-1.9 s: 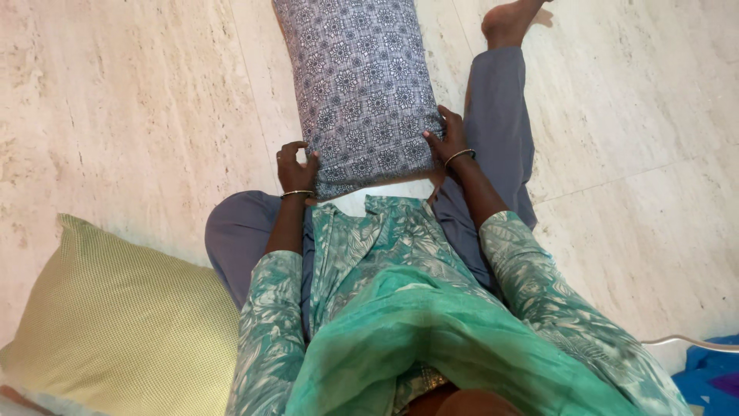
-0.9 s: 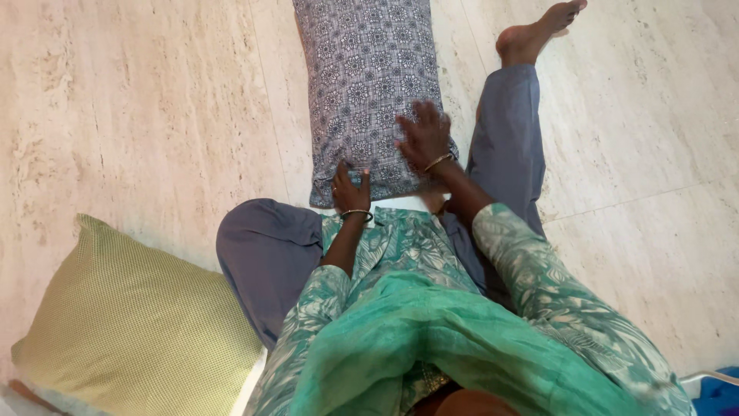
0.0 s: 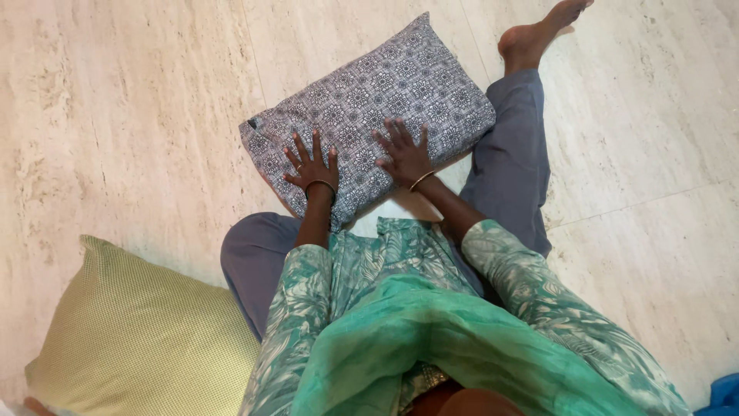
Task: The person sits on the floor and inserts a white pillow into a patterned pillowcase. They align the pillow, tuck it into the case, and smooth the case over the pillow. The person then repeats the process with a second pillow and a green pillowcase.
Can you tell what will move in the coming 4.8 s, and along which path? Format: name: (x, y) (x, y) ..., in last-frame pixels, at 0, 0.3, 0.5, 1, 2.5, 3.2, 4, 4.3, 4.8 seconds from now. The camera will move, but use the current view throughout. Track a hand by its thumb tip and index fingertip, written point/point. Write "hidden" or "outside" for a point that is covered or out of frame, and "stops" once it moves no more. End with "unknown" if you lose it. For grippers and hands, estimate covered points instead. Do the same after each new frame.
blue-grey patterned pillow: (369, 121) (360, 125) (362, 119) (367, 117) (629, 79) (710, 252) (727, 210) stops
green checked pillowcase: (141, 337) (141, 337) (141, 337) (141, 337) (141, 337) (141, 337) (165, 294) (157, 219) (324, 93)
left hand: (333, 150)/(315, 131) (328, 160)/(310, 138) (331, 172)/(293, 147) (320, 171)/(282, 159) (502, 175)/(490, 129) (412, 178)/(412, 157) (240, 277)/(222, 262) (231, 199)/(222, 190) (374, 132)/(370, 118)
right hand: (378, 160)/(379, 130) (438, 128)/(462, 103) (438, 126)/(470, 117) (402, 140)/(409, 153) (627, 104)/(648, 80) (730, 254)/outside (454, 150)/(452, 133) (452, 151)/(449, 137) (443, 155)/(445, 138)

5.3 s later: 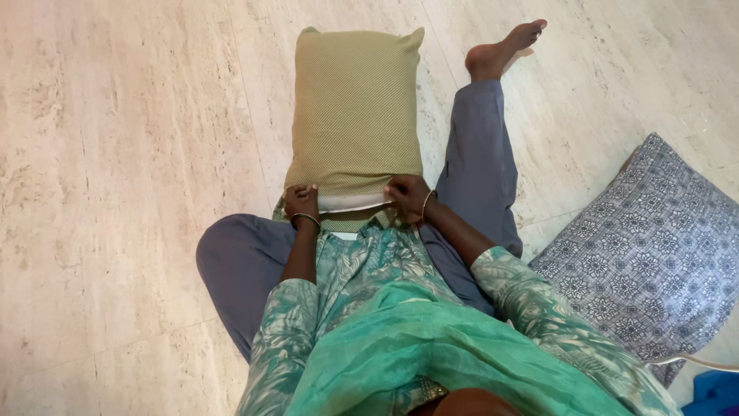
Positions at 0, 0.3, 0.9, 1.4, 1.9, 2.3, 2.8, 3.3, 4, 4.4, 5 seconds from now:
green checked pillowcase: (356, 121) (351, 115) (354, 115) (330, 144) (330, 144) (374, 153) (369, 152) (357, 153) (356, 145) (357, 133) (359, 144)
white pillow: (352, 201) (349, 194) (353, 190) (334, 219) (334, 219) (370, 197) (375, 192) (377, 189) (370, 190) (375, 181) (386, 194)
left hand: (317, 185)/(305, 185) (312, 180)/(289, 186) (308, 183)/(301, 175) (60, 415)/(15, 370) (175, 358)/(152, 328) (328, 216)/(326, 205) (336, 206)/(312, 184) (330, 205)/(325, 191) (305, 215)/(307, 190) (319, 199)/(312, 183) (347, 223)/(344, 218)
right hand: (388, 188)/(391, 183) (389, 189)/(397, 178) (395, 175)/(398, 169) unknown

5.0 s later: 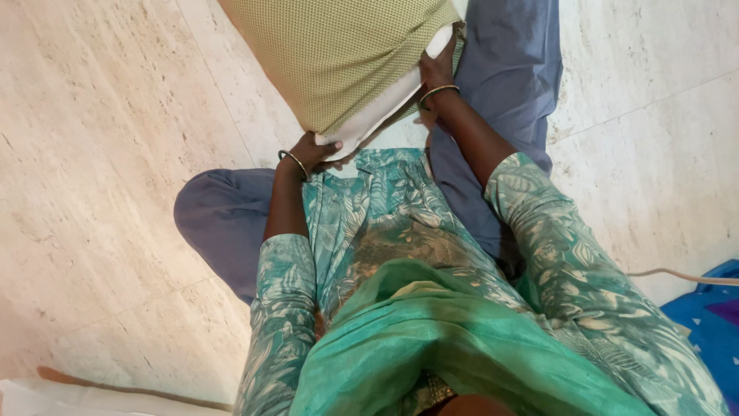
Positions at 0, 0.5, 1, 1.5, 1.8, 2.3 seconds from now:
green checked pillowcase: (341, 46) (329, 61) (317, 50) (270, 44) (258, 50) (247, 56)
white pillow: (381, 106) (401, 102) (404, 129) (384, 126) (373, 134) (366, 137)
left hand: (340, 147)/(337, 141) (389, 166)/(363, 161) (442, 69)/(435, 37) (387, 29)/(387, 28) (374, 68)/(389, 48) (356, 58)/(363, 43)
right hand: (415, 47)/(451, 27) (411, 58)/(453, 22) (394, 72)/(413, 38) (394, 112)/(424, 81) (388, 87)/(399, 72) (383, 103)/(386, 81)

